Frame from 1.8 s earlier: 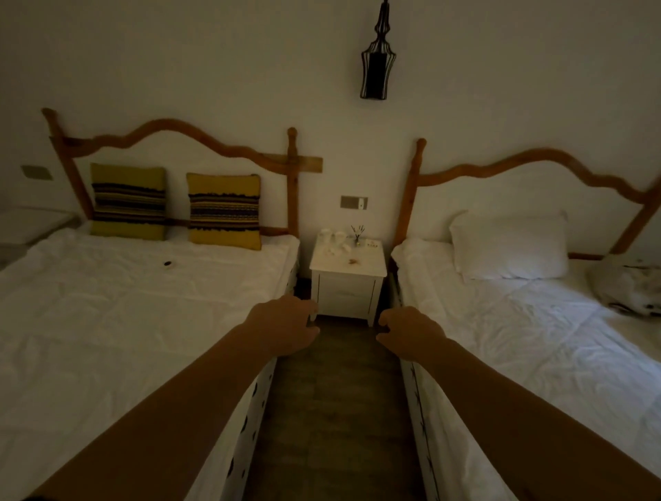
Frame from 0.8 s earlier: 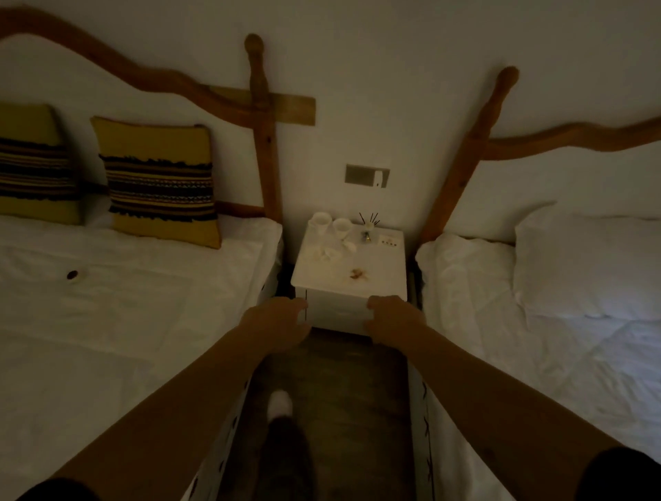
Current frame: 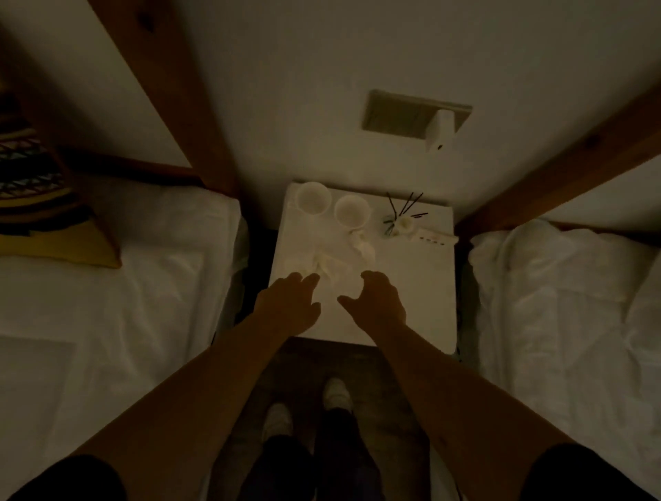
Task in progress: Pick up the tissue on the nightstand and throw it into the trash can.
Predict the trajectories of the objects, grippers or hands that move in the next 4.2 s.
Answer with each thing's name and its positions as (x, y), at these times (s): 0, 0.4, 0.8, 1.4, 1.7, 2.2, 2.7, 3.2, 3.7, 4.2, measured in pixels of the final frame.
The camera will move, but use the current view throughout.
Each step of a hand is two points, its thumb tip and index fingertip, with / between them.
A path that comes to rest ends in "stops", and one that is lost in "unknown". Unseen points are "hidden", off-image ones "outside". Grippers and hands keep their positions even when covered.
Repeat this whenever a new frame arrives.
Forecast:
crumpled white tissues: (336, 259) (339, 262) (338, 263) (183, 361) outside hidden hidden hidden hidden hidden
left hand: (319, 299)/(315, 270) (328, 278)/(330, 251) (336, 270)/(335, 246) (159, 377)/(145, 354) outside unknown
right hand: (339, 295)/(365, 272) (331, 275)/(346, 249) (338, 261)/(338, 254) (176, 364)/(147, 351) outside unknown

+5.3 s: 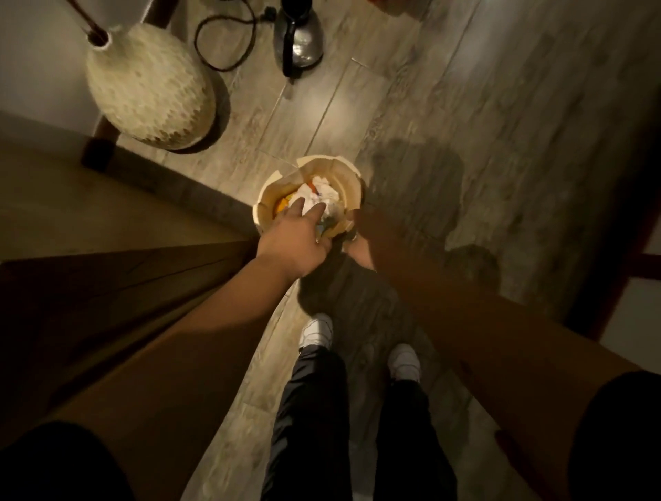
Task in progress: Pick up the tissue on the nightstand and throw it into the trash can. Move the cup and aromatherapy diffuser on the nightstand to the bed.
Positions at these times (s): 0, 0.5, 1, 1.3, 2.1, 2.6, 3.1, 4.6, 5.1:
left hand: (329, 238)/(320, 203) outside unknown
right hand: (343, 238)/(347, 219) outside outside unknown

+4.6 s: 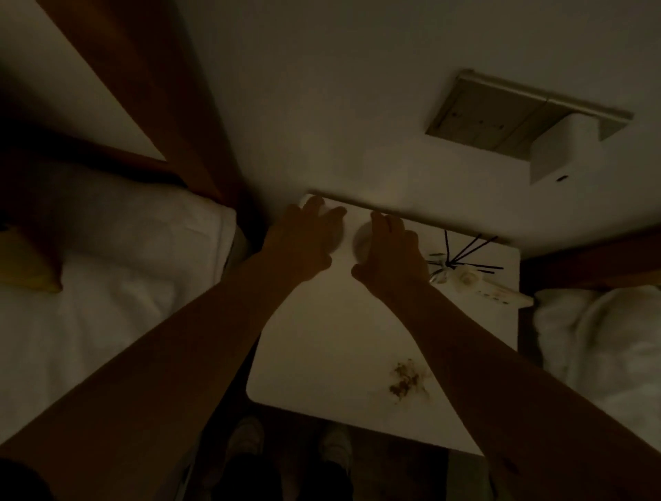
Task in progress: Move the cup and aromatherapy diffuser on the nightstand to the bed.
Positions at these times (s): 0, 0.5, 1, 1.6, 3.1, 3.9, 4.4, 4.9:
white cup: (322, 229) outside outside outside hidden hidden hidden outside
white cup: (373, 243) (81, 372) outside outside hidden hidden hidden outside
reed diffuser with white flower: (454, 274) (454, 274) (454, 274) (454, 274) (454, 274) (437, 272) (275, 306) outside
small white no-smoking sign: (501, 295) (501, 295) (501, 295) (501, 295) (501, 295) (472, 288) (339, 295) outside
left hand: (331, 255)/(340, 206) outside outside outside (448, 323)/(419, 261) (434, 281)/(428, 257) (277, 302)/(278, 296) outside
right hand: (352, 267)/(376, 215) (55, 432)/(25, 346) outside outside (496, 350)/(510, 336) (483, 290)/(478, 279) (349, 296)/(343, 279) outside

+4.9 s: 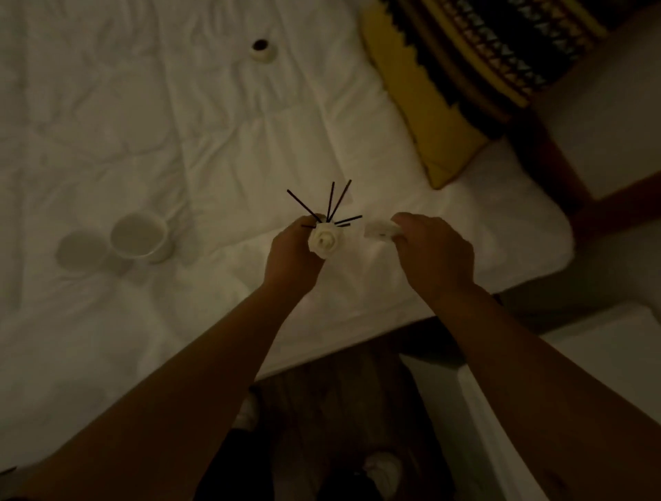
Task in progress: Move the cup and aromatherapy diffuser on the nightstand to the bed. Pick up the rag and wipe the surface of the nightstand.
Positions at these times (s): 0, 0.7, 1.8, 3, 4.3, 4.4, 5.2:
reed diffuser with white flower: (324, 238) (222, 228) (219, 220) stops
small white no-smoking sign: (384, 229) (264, 219) (272, 200) hidden hidden hidden hidden
left hand: (333, 245)/(328, 225) (235, 230)/(229, 213) (205, 245)/(158, 221) unknown
right hand: (398, 234)/(394, 222) (283, 215)/(277, 212) (294, 242)/(300, 195) unknown

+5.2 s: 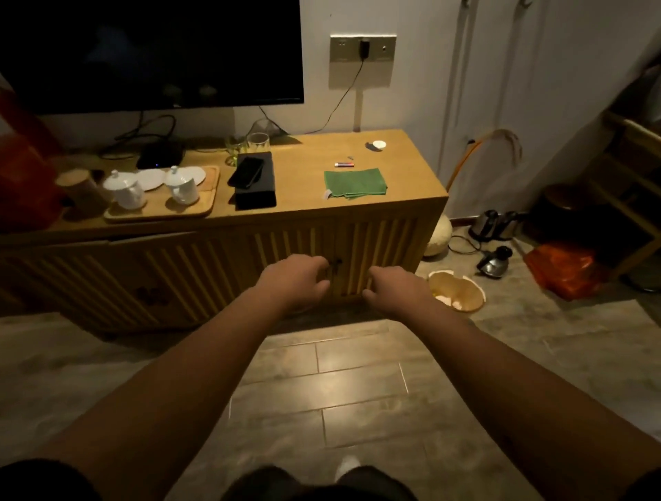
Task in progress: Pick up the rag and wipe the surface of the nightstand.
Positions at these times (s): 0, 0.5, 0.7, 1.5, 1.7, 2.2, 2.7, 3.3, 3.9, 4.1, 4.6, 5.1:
green rag: (355, 183) (355, 183) (355, 183) (339, 171) (335, 180) (341, 188) (428, 220) outside hidden hidden hidden hidden
left hand: (330, 283)/(329, 265) (342, 189)/(342, 184) (344, 187)/(343, 185) (334, 157)/(335, 160) (330, 174)/(324, 169) (340, 181)/(353, 180) (419, 213)/(426, 212) outside unknown
right hand: (362, 290)/(368, 284) (360, 193)/(366, 193) (366, 183)/(372, 183) (341, 169)/(340, 164) (336, 174)/(339, 172) (348, 182)/(350, 180) (433, 228)/(437, 219) outside unknown

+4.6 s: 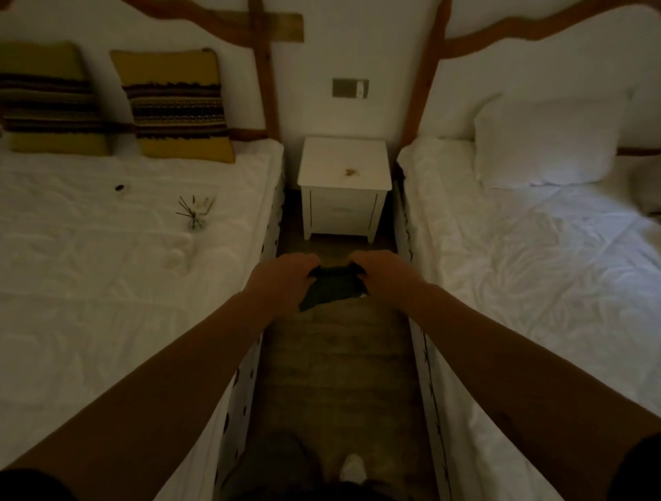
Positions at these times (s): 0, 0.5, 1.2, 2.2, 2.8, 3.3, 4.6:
green rag: (335, 284) (319, 157) (333, 139) (334, 160) (335, 173) (340, 155) (345, 179)
left hand: (316, 272)/(319, 272) (306, 157)/(311, 158) (325, 146)/(327, 145) (320, 165)/(320, 160) stops
right hand: (356, 276)/(346, 271) (337, 164)/(332, 162) (346, 146)/(342, 145) (328, 172)/(328, 165) (329, 187)/(327, 178) (343, 161)/(340, 156) (342, 192)/(335, 183)

